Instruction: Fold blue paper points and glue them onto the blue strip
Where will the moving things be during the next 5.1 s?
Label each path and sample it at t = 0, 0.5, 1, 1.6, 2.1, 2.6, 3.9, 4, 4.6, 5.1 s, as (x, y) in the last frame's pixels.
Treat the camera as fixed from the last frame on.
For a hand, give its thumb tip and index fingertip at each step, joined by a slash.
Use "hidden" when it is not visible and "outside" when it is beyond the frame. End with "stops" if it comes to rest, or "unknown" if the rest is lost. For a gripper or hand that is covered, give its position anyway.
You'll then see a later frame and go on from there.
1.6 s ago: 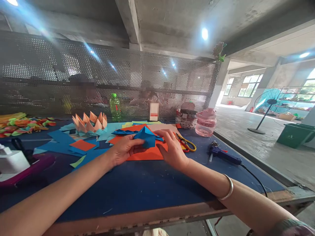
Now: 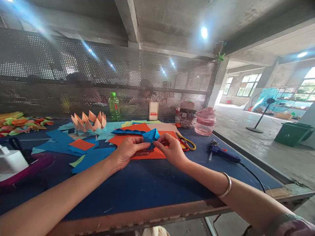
left hand: (153, 144)/(153, 142) (153, 145)/(153, 144) (154, 147)/(154, 143) (155, 148)/(155, 145) (155, 149)/(156, 151) (158, 152)/(153, 154) (153, 144)/(150, 148) (152, 144)/(149, 148) (152, 145)/(150, 147) (150, 142)/(148, 144)
right hand: (155, 142)/(158, 144) (154, 143)/(158, 145) (154, 144)/(158, 146) (152, 145)/(154, 147) (153, 145)/(154, 147) (152, 145)/(154, 148) (155, 142)/(153, 147) (154, 141)/(153, 147) (155, 142)/(155, 144) (156, 143)/(158, 133)

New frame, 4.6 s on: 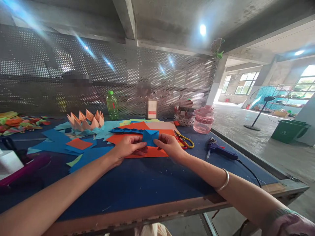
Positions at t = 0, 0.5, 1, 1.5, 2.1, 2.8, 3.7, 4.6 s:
right hand: (153, 140)/(153, 142) (154, 142)/(156, 131) (155, 143)/(157, 131) (154, 144)/(152, 141) (151, 147)/(151, 144) (154, 145)/(152, 144) (153, 145)/(150, 147) (153, 147)/(149, 148)

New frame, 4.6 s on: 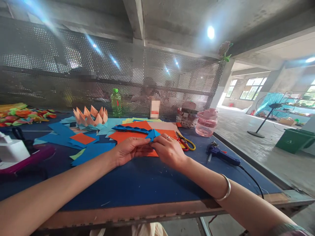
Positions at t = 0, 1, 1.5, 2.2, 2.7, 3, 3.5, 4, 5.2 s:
right hand: (155, 146)/(150, 147) (151, 141)/(152, 146) (151, 143)/(151, 146) (153, 143)/(154, 150) (155, 139)/(155, 135) (158, 141)/(162, 133) (159, 138)/(157, 136) (156, 144)/(154, 142) (157, 142)/(151, 142)

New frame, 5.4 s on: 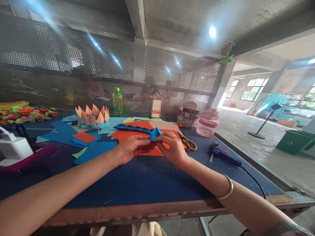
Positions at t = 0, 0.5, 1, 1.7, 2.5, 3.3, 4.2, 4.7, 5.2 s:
right hand: (159, 142)/(153, 142) (159, 143)/(153, 143) (158, 143)/(151, 145) (154, 140)/(153, 143) (154, 144)/(153, 144) (159, 136)/(157, 135) (160, 137)/(163, 129) (159, 141)/(159, 139) (157, 142)/(158, 143)

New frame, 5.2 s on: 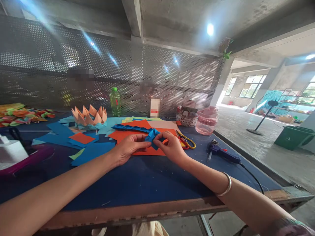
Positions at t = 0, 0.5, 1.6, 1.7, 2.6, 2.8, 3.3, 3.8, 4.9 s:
left hand: (153, 144)/(155, 139) (152, 140)/(151, 141) (151, 139)/(152, 142) (151, 139)/(152, 142) (148, 138)/(151, 141) (150, 136)/(152, 140) (150, 136)/(148, 139) (152, 137)/(151, 141) (152, 134)/(153, 142)
right hand: (155, 141)/(156, 142) (155, 142)/(154, 135) (156, 141)/(151, 141) (156, 142)/(151, 141) (155, 143)/(150, 143) (155, 143)/(151, 144) (155, 145)/(149, 143) (153, 137)/(154, 145) (153, 140)/(153, 144)

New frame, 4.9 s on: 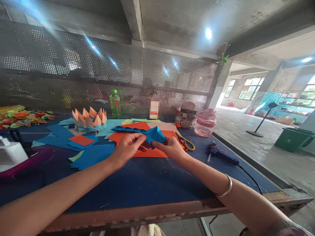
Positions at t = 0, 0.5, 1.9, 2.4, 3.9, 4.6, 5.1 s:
left hand: (151, 136)/(152, 144) (148, 133)/(148, 142) (151, 142)/(151, 143) (151, 142)/(150, 144) (150, 139)/(151, 140) (145, 134)/(143, 135) (151, 139)/(151, 141)
right hand: (152, 142)/(152, 146) (154, 141)/(155, 140) (155, 144)/(152, 142) (155, 144)/(152, 142) (154, 146)/(152, 148) (156, 137)/(164, 128) (152, 141)/(155, 146)

